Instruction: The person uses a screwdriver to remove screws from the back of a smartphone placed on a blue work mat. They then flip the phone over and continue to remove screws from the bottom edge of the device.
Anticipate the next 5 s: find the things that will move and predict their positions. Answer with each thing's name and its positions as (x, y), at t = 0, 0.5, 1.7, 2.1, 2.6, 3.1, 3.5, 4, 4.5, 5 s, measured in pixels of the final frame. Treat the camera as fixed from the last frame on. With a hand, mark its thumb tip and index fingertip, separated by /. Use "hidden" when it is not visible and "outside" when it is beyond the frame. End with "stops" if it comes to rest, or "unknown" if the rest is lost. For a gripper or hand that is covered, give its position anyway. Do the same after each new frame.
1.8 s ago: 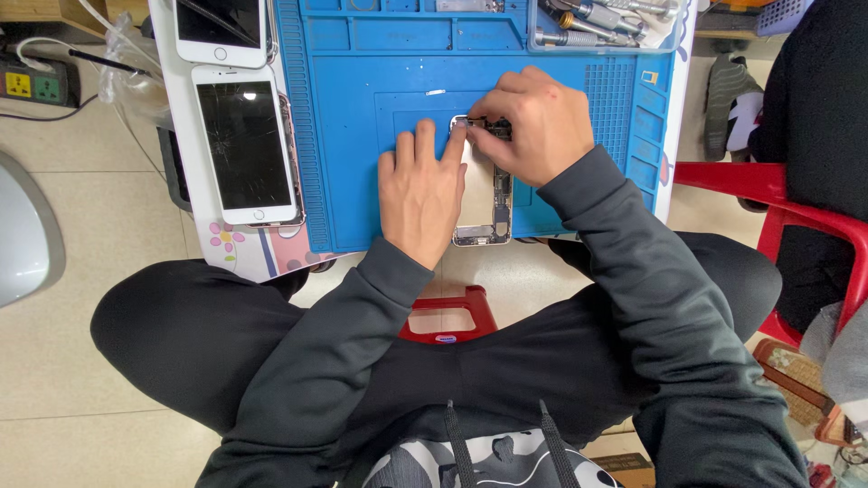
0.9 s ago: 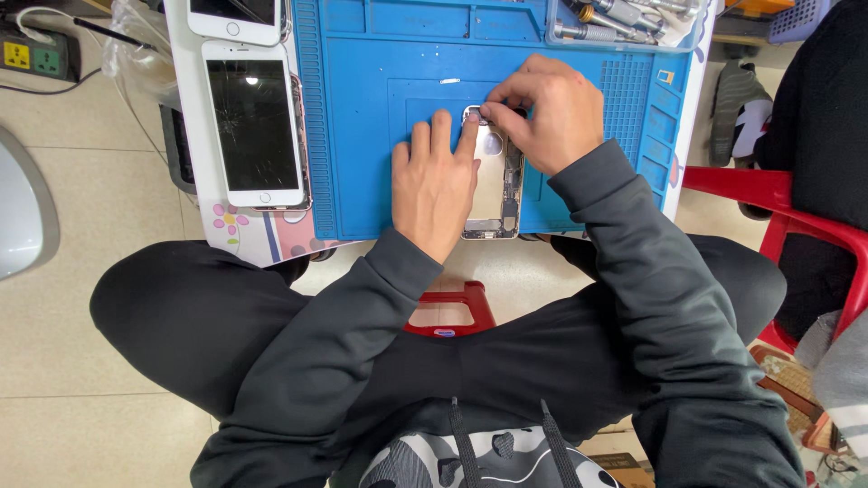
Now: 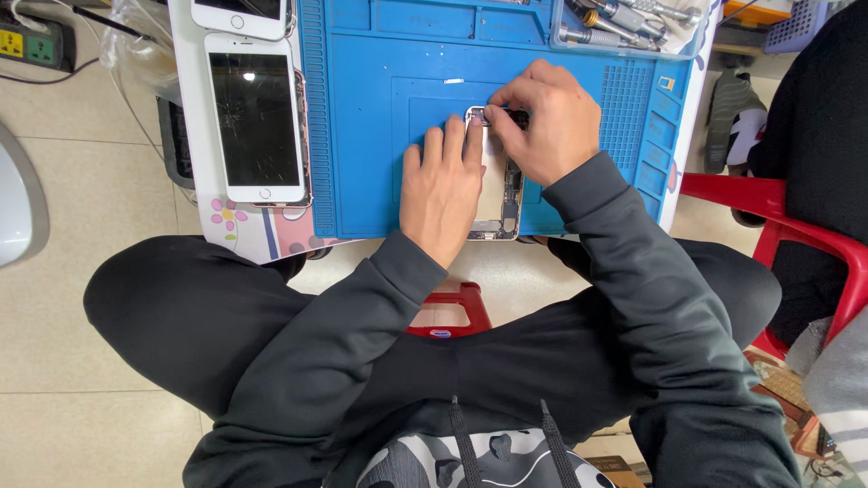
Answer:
opened smartphone housing: (492, 174) (491, 172) (481, 176) (471, 183) stops
left hand: (478, 161)/(475, 118) (478, 165)/(475, 122) (480, 161)/(475, 117) (484, 164)/(469, 129) (483, 177)/(471, 129) (483, 179)/(470, 129) (485, 190)/(467, 132) (494, 198)/(471, 133) (491, 192)/(471, 133) (488, 207)/(465, 147)
right hand: (493, 104)/(493, 107) (490, 106)/(493, 108) (487, 109)/(493, 114) (487, 120)/(494, 129) (489, 121)/(492, 124) (491, 121)/(496, 124) (488, 123)/(495, 130) (487, 119)/(493, 128) (491, 107)/(489, 119) (653, 2)/outside

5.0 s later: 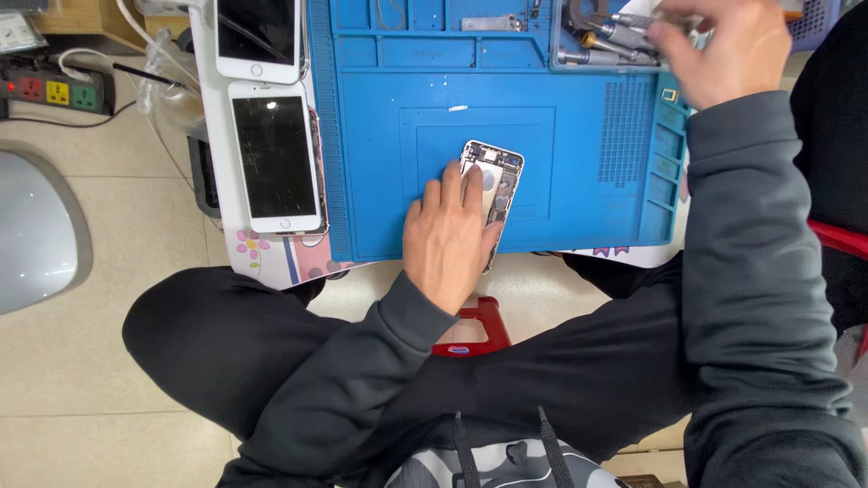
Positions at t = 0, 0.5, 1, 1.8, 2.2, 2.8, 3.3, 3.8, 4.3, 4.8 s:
opened smartphone housing: (481, 205) (481, 206) (497, 198) (504, 198) stops
thick silver precision screwdriver: (628, 38) (633, 34) (634, 31) (680, 69) (629, 122) (600, 130) (622, 126) (584, 134) (584, 142) (577, 145)
left hand: (498, 226)/(472, 170) (485, 274)/(483, 181) (498, 270)/(496, 178) (428, 84)/(424, 80) (404, 82)/(419, 96) (445, 99)/(446, 107) (505, 155)/(521, 164) (496, 148)/(514, 154) stops
right hand: (651, 20)/(668, 10) (636, 35)/(650, 25) (640, 30)/(648, 35) (641, 53)/(655, 48) (585, 111)/(598, 113) (564, 119)/(578, 119) (624, 115)/(587, 121) (597, 127)/(578, 134) (589, 132)/(570, 136) (577, 138)/(565, 139)

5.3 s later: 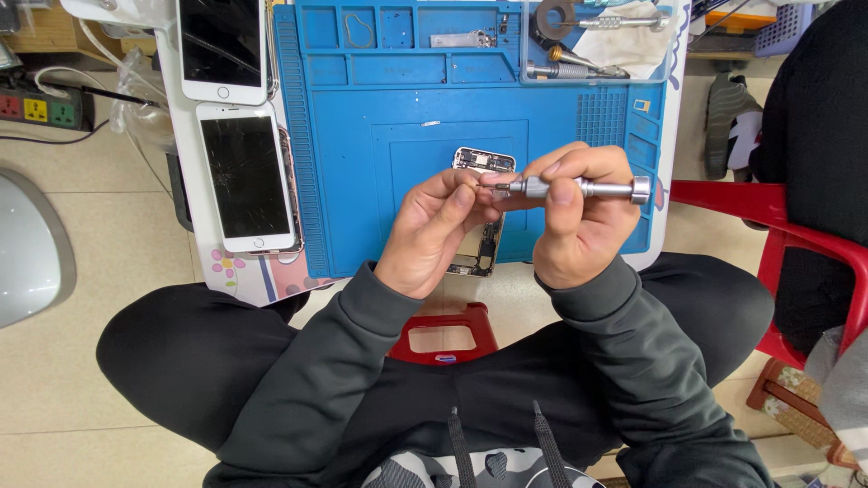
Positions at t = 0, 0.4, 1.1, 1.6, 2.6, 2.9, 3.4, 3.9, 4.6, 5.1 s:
thick silver precision screwdriver: (560, 188) (554, 190) (542, 164) (535, 162) (514, 138) (500, 143) (496, 145) (491, 146) (485, 147) (481, 145)
left hand: (469, 190)/(478, 189) (472, 189)/(479, 187) (474, 186)/(470, 183) (476, 185)/(472, 182) (460, 212)/(435, 173) (451, 216)/(439, 176) (453, 216)/(441, 175) (452, 215)/(442, 176) (483, 218)/(456, 171) (497, 217)/(460, 167)
right hand: (563, 176)/(555, 174) (551, 179)/(544, 182) (557, 150)/(534, 155) (551, 145)/(529, 150) (495, 128)/(495, 136) (488, 133)/(486, 143) (480, 134)/(479, 146) (476, 136)/(476, 147) (459, 137)/(467, 146) (454, 138)/(467, 127)

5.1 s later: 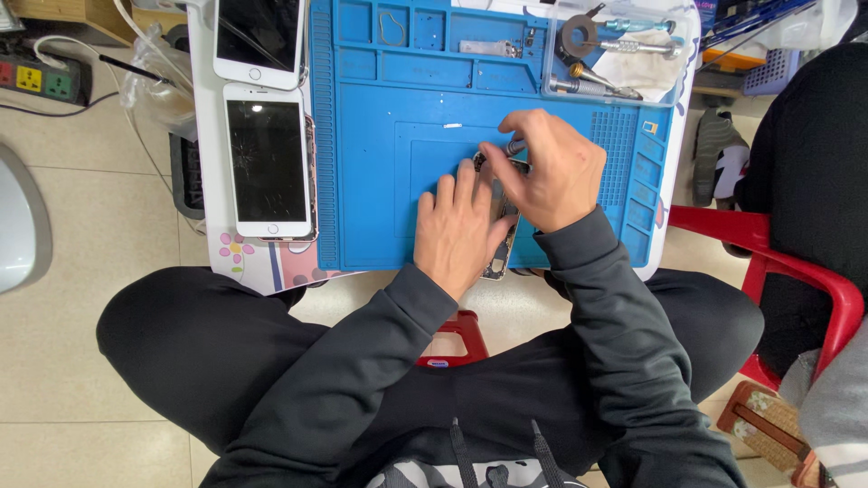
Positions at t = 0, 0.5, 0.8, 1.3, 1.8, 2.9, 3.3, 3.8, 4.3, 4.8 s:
thick silver precision screwdriver: (514, 145) hidden hidden hidden hidden (594, 157) (601, 164) (583, 151) (588, 148) hidden
left hand: (515, 220)/(485, 167) (510, 218)/(484, 165) (508, 218)/(483, 166) (506, 219)/(483, 165) (504, 222)/(484, 168) (512, 232)/(486, 166) (511, 236)/(488, 166) (518, 225)/(486, 162) (477, 164)/(459, 144) (444, 100)/(445, 103)
right hand: (487, 137)/(503, 127) (497, 138)/(494, 139) (498, 137)/(481, 131) (486, 144)/(481, 133) (488, 144)/(475, 129) (608, 144)/(593, 134) (579, 148)/(577, 141) (575, 145)/(573, 143) (578, 142)/(574, 136) (571, 145)/(570, 134)

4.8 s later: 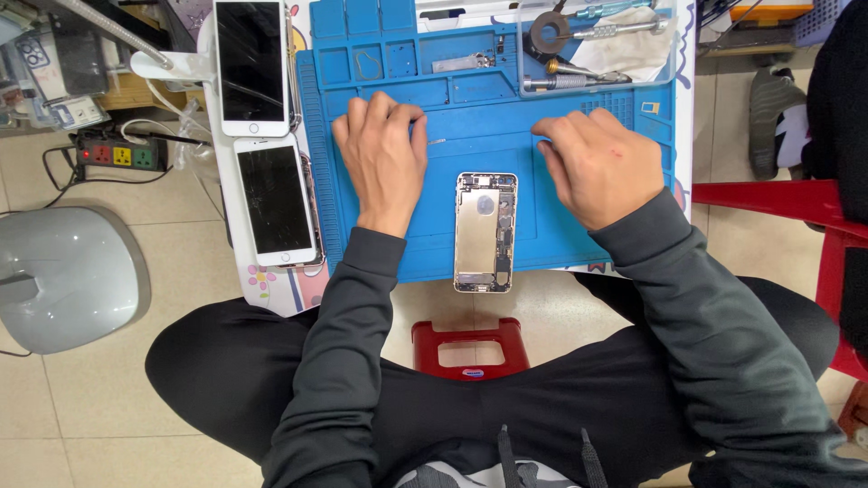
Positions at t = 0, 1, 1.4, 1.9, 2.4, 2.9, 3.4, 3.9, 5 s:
thick silver precision screwdriver: hidden hidden hidden (584, 139) (509, 168) (507, 175) (511, 185) (515, 180) (517, 176)
left hand: (419, 120)/(418, 122) (425, 120)/(422, 120) (426, 114)/(419, 122) (432, 177)/(449, 186) (434, 177)/(452, 180) (441, 178)/(460, 176) (445, 178)/(462, 176) (446, 181)/(462, 176) (452, 185)/(467, 177)
right hand: (546, 142)/(542, 132) (543, 139)/(542, 120) (551, 138)/(547, 124) (567, 147)/(568, 154) (485, 172)/(487, 162) (477, 173)/(484, 168) (480, 182)/(488, 175) (485, 176)/(491, 171) (494, 173)/(499, 166)

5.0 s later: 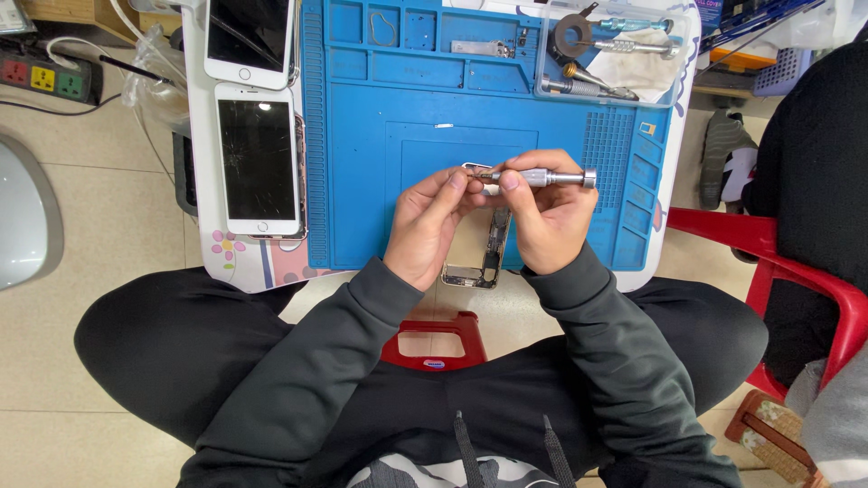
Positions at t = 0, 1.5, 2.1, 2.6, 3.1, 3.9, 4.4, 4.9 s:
left hand: (462, 176)/(476, 170) (460, 175)/(476, 169) (459, 175)/(477, 170) (461, 173)/(478, 166) (458, 172)/(475, 165) (476, 180)/(477, 161) stops

